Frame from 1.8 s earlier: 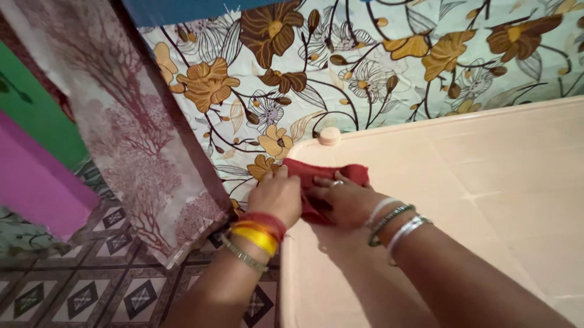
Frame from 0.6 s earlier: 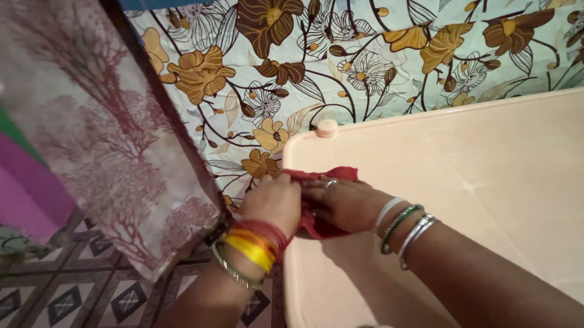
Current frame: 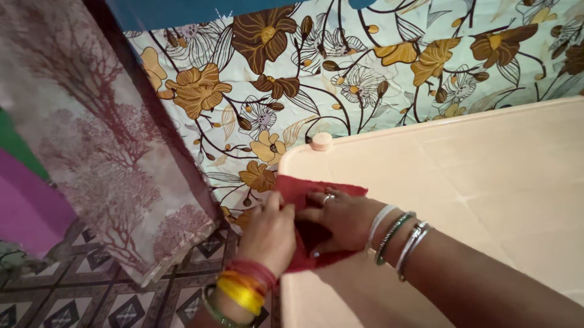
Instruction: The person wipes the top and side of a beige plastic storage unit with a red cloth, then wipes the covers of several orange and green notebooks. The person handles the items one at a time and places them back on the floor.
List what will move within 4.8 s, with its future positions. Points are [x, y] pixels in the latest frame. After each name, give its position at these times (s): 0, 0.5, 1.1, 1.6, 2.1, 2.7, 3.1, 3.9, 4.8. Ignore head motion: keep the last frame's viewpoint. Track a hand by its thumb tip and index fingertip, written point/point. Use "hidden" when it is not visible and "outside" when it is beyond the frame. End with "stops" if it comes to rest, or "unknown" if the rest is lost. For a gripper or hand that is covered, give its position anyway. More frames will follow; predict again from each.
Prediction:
red cloth: [310, 219] [304, 281] [314, 240] [308, 181] [331, 154] [340, 155] [342, 161] [334, 167] [450, 241]
left hand: [288, 219]/[289, 214] [304, 325]/[296, 319] [295, 262]/[288, 230] [300, 168]/[297, 171] [336, 140]/[334, 124] [341, 146]/[324, 122] [335, 144]/[323, 125] [318, 165]/[311, 144] [465, 267]/[427, 221]
right hand: [317, 259]/[297, 214] [322, 314]/[308, 316] [320, 271]/[311, 235] [312, 186]/[308, 164] [334, 161]/[341, 139] [343, 163]/[338, 139] [345, 165]/[341, 138] [327, 178]/[332, 147] [470, 284]/[456, 230]

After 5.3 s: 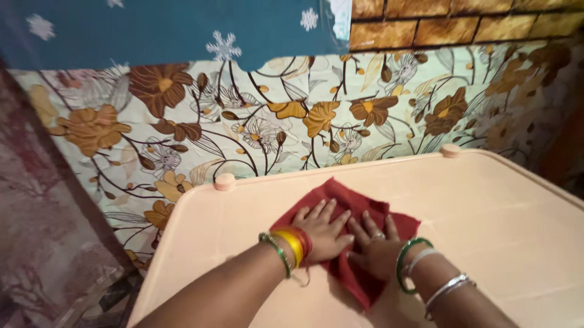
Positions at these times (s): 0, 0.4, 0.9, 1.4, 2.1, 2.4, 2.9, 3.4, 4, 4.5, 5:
red cloth: [347, 232] [330, 200] [260, 238] [244, 296] [398, 235] [449, 203] [491, 176] [493, 175] [498, 226] outside [545, 213]
left hand: [351, 239]/[346, 210] [321, 200]/[322, 181] [245, 253]/[247, 225] [230, 325]/[240, 280] [398, 244]/[388, 216] [445, 203]/[442, 185] [486, 162]/[483, 160] [476, 181]/[472, 178] [504, 242]/[481, 212] outside/[581, 238] [562, 219]/[549, 197]
right hand: [354, 265]/[346, 255] [346, 228]/[331, 215] [264, 271]/[265, 246] outside/[249, 288] [399, 262]/[403, 228] [456, 230]/[447, 217] [488, 181]/[492, 173] [496, 194]/[490, 177] [512, 243]/[512, 230] outside [567, 227]/outside

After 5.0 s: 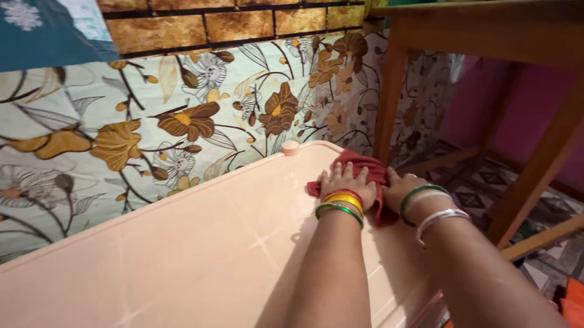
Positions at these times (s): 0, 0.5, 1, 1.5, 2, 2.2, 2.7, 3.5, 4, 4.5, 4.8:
red cloth: [365, 179] [448, 219] [446, 237] [438, 217] [439, 221] [429, 253] [395, 289] [406, 284] [347, 300] [340, 222] [337, 200]
left hand: [373, 183]/[363, 165] [443, 221]/[437, 213] [485, 277]/[473, 259] [481, 235]/[458, 217] [470, 248]/[455, 221] [446, 284]/[429, 253] outside/[383, 288] outside/[393, 262] outside/[338, 281] [327, 231]/[327, 203] [326, 204]/[326, 181]
right hand: [383, 187]/[392, 168] [476, 228]/[473, 226] [423, 248]/[417, 233] [444, 225]/[436, 209] [433, 256]/[454, 219] [409, 294]/[448, 250] outside/[398, 291] [410, 314]/[407, 281] [343, 316]/[354, 276] [334, 225]/[336, 201] [339, 214]/[337, 199]

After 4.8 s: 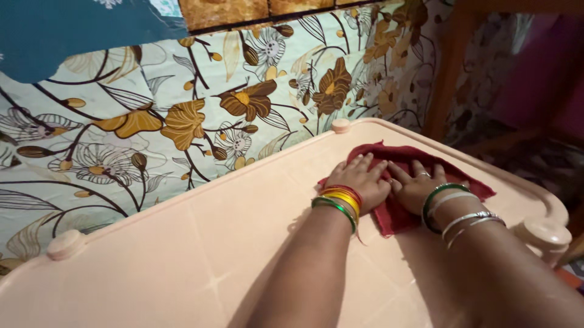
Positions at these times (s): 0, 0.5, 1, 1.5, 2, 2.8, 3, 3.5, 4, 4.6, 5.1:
red cloth: [392, 178] [394, 214] [342, 258] [322, 193] [316, 199] [384, 258] [410, 216] [422, 147] [415, 192] [382, 235] [374, 155]
left hand: [384, 181]/[381, 158] [382, 222]/[379, 191] [316, 273]/[321, 234] [308, 201]/[307, 176] [305, 198]/[307, 179] [374, 302]/[378, 280] [401, 237]/[405, 229] [423, 159]/[427, 146] [411, 208]/[416, 187] [355, 257]/[356, 235] [368, 160]/[366, 157]
right hand: [395, 192]/[390, 177] [408, 242]/[393, 218] [378, 298]/[337, 280] [324, 219]/[322, 185] [332, 225]/[311, 203] [396, 290]/[395, 279] [425, 244]/[420, 225] [428, 168]/[428, 149] [440, 222]/[423, 191] [393, 257]/[369, 232] [378, 170]/[368, 158]

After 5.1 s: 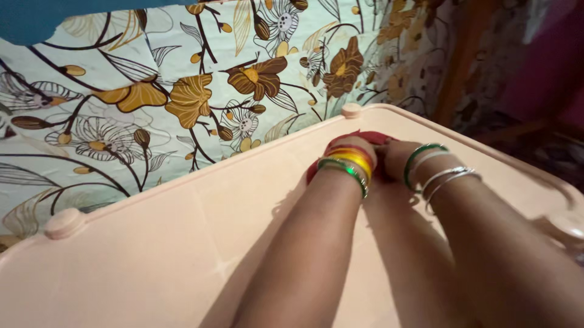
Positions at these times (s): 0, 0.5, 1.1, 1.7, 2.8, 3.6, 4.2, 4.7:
red cloth: [372, 150] [373, 137] [351, 274] [330, 214] [275, 297] [230, 202] [217, 224] outside
left hand: [367, 155]/[364, 151] [367, 149]/[362, 143] [340, 321]/[341, 267] [326, 251]/[333, 200] outside/[256, 274] [231, 244]/[218, 182] [200, 237]/[203, 204] outside
right hand: [375, 166]/[366, 153] [381, 159]/[374, 140] [378, 325]/[353, 246] [346, 260]/[325, 189] outside/[271, 275] [240, 243]/[238, 201] [237, 270]/[221, 246] outside

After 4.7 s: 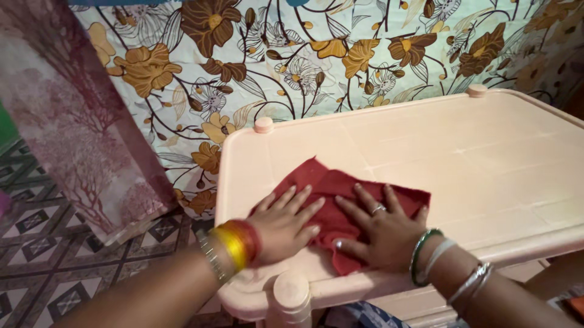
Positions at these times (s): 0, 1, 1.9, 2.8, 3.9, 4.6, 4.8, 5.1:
red cloth: [336, 211] [326, 135] [382, 208] [456, 138] [485, 187] [501, 140] [503, 137] [494, 159]
left hand: [318, 230]/[321, 198] [320, 137]/[319, 122] [387, 246]/[375, 205] [440, 158]/[452, 136] [475, 189]/[468, 187] [484, 135]/[484, 138] [480, 137]/[479, 139] [465, 165]/[463, 165]
right hand: [341, 252]/[342, 200] [325, 152]/[326, 134] [396, 234]/[387, 197] [462, 158]/[465, 145] [478, 213]/[484, 198] [497, 154]/[495, 149] [499, 150]/[496, 145] [496, 175]/[492, 166]

